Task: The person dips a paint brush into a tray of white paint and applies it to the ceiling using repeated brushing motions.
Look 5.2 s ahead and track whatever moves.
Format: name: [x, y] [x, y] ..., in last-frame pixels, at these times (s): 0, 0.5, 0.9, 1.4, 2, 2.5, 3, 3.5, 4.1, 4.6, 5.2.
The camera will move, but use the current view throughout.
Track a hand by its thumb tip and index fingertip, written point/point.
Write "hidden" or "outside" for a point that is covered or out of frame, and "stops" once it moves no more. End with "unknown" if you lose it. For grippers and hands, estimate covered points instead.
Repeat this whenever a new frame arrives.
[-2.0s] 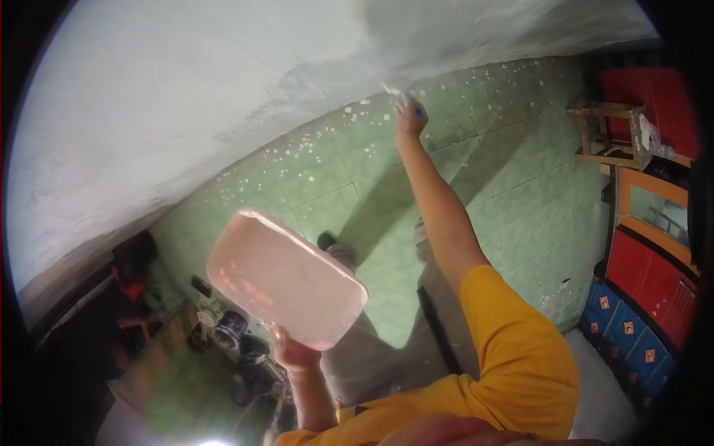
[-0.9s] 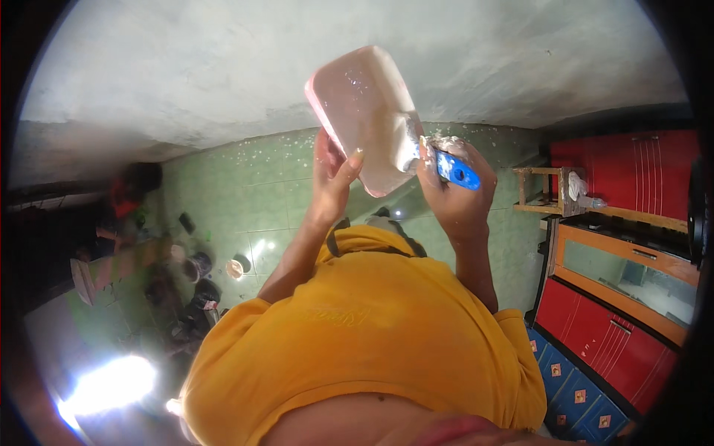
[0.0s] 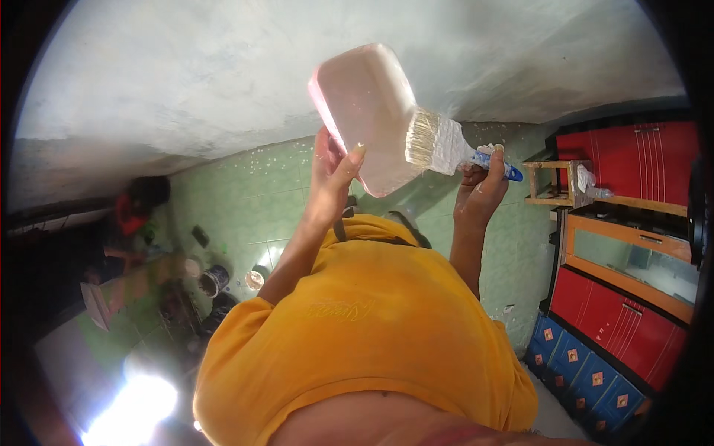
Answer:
pink plastic paint tray: [366, 118] [391, 133] [364, 149] [337, 166] [332, 186] [330, 191] [331, 192] [328, 195] [326, 193] stops
paint brush with blue handle: [463, 153] [485, 137] [464, 136] [404, 121] [405, 111] [395, 118] [399, 115] [398, 120] [399, 127] [414, 109] [399, 133]
left hand: [360, 146]/[346, 117] [381, 160]/[363, 127] [356, 168]/[348, 149] [336, 185]/[324, 173] [324, 202]/[325, 193] [323, 205]/[324, 198] [325, 207]/[326, 200] [320, 209]/[320, 202] [317, 208]/[318, 199] stops
right hand: [501, 148]/[486, 146] [518, 143]/[503, 140] [482, 144]/[471, 141] [410, 120]/[407, 119] [410, 121]/[408, 115] [401, 120]/[399, 119] [404, 124]/[402, 119] [404, 120]/[400, 120] [403, 131]/[401, 129] [422, 118]/[418, 113] [404, 132]/[401, 132]

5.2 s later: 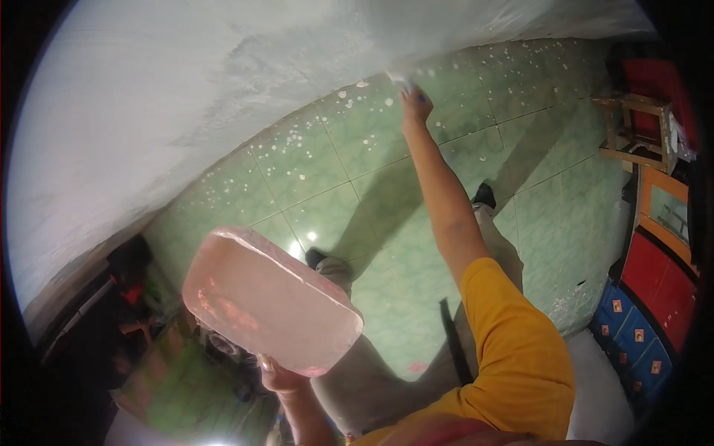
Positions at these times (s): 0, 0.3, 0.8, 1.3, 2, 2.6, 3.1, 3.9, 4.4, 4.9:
pink plastic paint tray: [272, 301] [264, 321] [269, 309] [271, 317] [249, 319] [233, 338] [249, 315] hidden hidden hidden
paint brush with blue handle: [406, 84] [420, 42] [417, 57] [414, 44] [388, 83] [377, 31] [373, 79] hidden hidden hidden
left hand: [258, 358]/[263, 319] [248, 383]/[254, 335] [263, 371]/[256, 330] [258, 380]/[257, 335] [232, 369]/[227, 340] [224, 394]/[221, 354] [232, 365]/[231, 332] unknown
right hand: [415, 80]/[409, 80] [438, 45]/[427, 42] [433, 70]/[424, 64] [433, 48]/[423, 46] [396, 83]/[391, 81] [404, 60]/[391, 48] [379, 74]/[375, 75] unknown

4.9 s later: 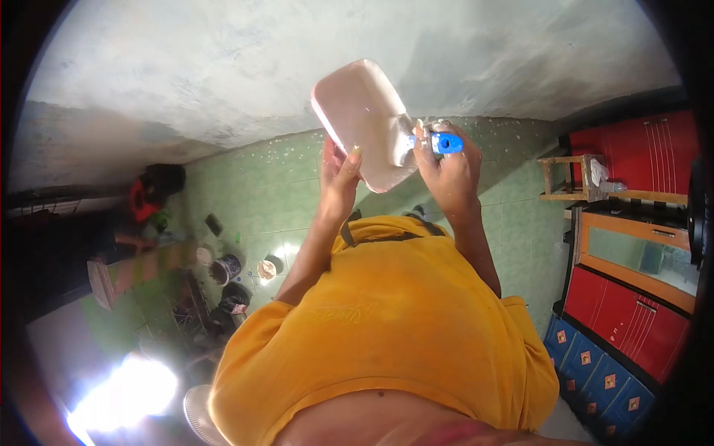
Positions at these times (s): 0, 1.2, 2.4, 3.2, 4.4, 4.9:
pink plastic paint tray: [364, 125] [371, 136] [333, 149] [338, 162] [326, 159] [323, 158]
paint brush with blue handle: [416, 142] [459, 137] [403, 127] [411, 91] [408, 85] [404, 95]
left hand: [360, 148]/[352, 124] [356, 156]/[351, 137] [320, 160]/[322, 155] [328, 173]/[328, 167] [313, 177]/[316, 165] [309, 173]/[312, 165]
right hand: [416, 134]/[426, 133] [493, 131]/[481, 130] [404, 132]/[401, 132] [410, 98]/[408, 104] [406, 93]/[404, 100] [404, 97]/[401, 105]

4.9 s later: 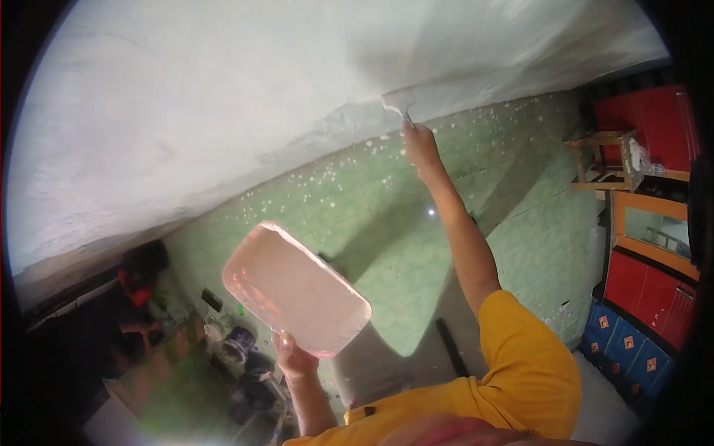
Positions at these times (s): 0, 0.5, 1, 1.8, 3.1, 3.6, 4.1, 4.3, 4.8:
pink plastic paint tray: [297, 289] [292, 300] [293, 299] [289, 298] [272, 274] [284, 270] [285, 272] [281, 278] [277, 284]
paint brush with blue handle: [405, 115] [431, 65] [419, 100] [410, 116] [397, 110] [401, 121] [399, 138] [402, 121] [396, 135]
left hand: [282, 334]/[284, 300] [274, 349]/[280, 307] [275, 346]/[281, 307] [271, 346]/[279, 309] [248, 316]/[258, 287] [268, 314]/[271, 287] [264, 306]/[263, 287] [261, 315]/[261, 292] [258, 321]/[258, 299]
right hand: [406, 118]/[403, 133] [435, 86]/[426, 102] [423, 111]/[418, 131] [409, 125]/[404, 138] [400, 115]/[397, 135] [400, 133]/[399, 139] [400, 139]/[400, 151] [405, 130]/[404, 144] [399, 142]/[397, 148]

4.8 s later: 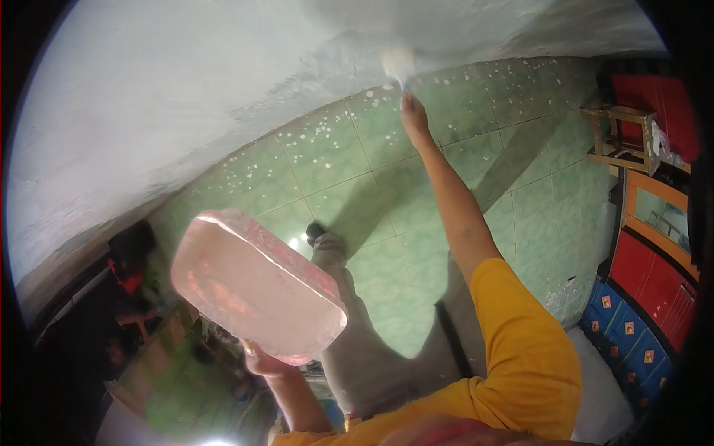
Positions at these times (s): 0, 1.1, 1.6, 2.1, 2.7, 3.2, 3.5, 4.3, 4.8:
pink plastic paint tray: [259, 287] [167, 338] [123, 403] hidden hidden hidden hidden hidden hidden
paint brush with blue handle: [403, 81] [435, 13] [470, 118] hidden hidden hidden hidden hidden hidden
left hand: [239, 339]/[237, 307] [164, 394]/[165, 340] [138, 442]/[121, 382] unknown
right hand: [407, 90]/[404, 98] [440, 32]/[430, 48] [497, 144]/[478, 132] unknown

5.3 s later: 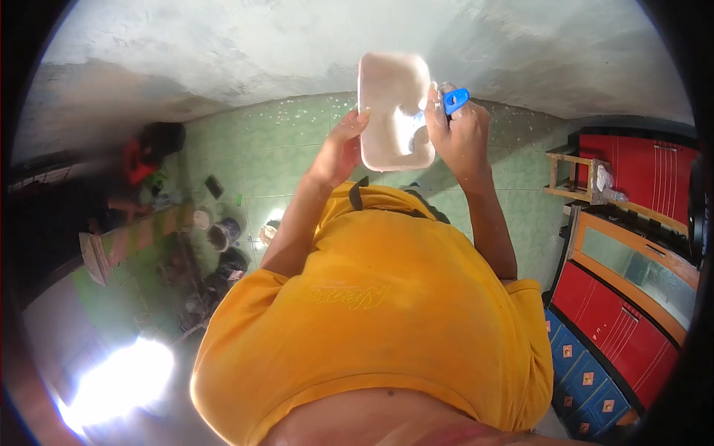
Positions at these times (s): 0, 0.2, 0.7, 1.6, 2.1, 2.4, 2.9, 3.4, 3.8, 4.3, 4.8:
paint brush with blue handle: [424, 115] [422, 105] [416, 126] [430, 114] [416, 126] [425, 124] [441, 103] [450, 99] [478, 93] [488, 73] [472, 87]
left hand: [364, 113]/[381, 109] [366, 116]/[382, 107] [363, 105]/[379, 108] [354, 109]/[371, 98] [368, 104]/[378, 102] [360, 108]/[378, 107] [360, 118]/[376, 105] [367, 109]/[372, 98] [371, 111]/[368, 104] [370, 118]/[365, 118] [370, 105]/[369, 104]
right hand: [434, 85]/[442, 95] [441, 79]/[446, 87] [409, 110]/[423, 116] [440, 91]/[449, 102] [412, 115]/[422, 110] [429, 101]/[433, 109] [452, 86]/[458, 98] [437, 85]/[443, 92] [487, 68]/[483, 80] [506, 54]/[494, 68] [496, 97]/[482, 81]

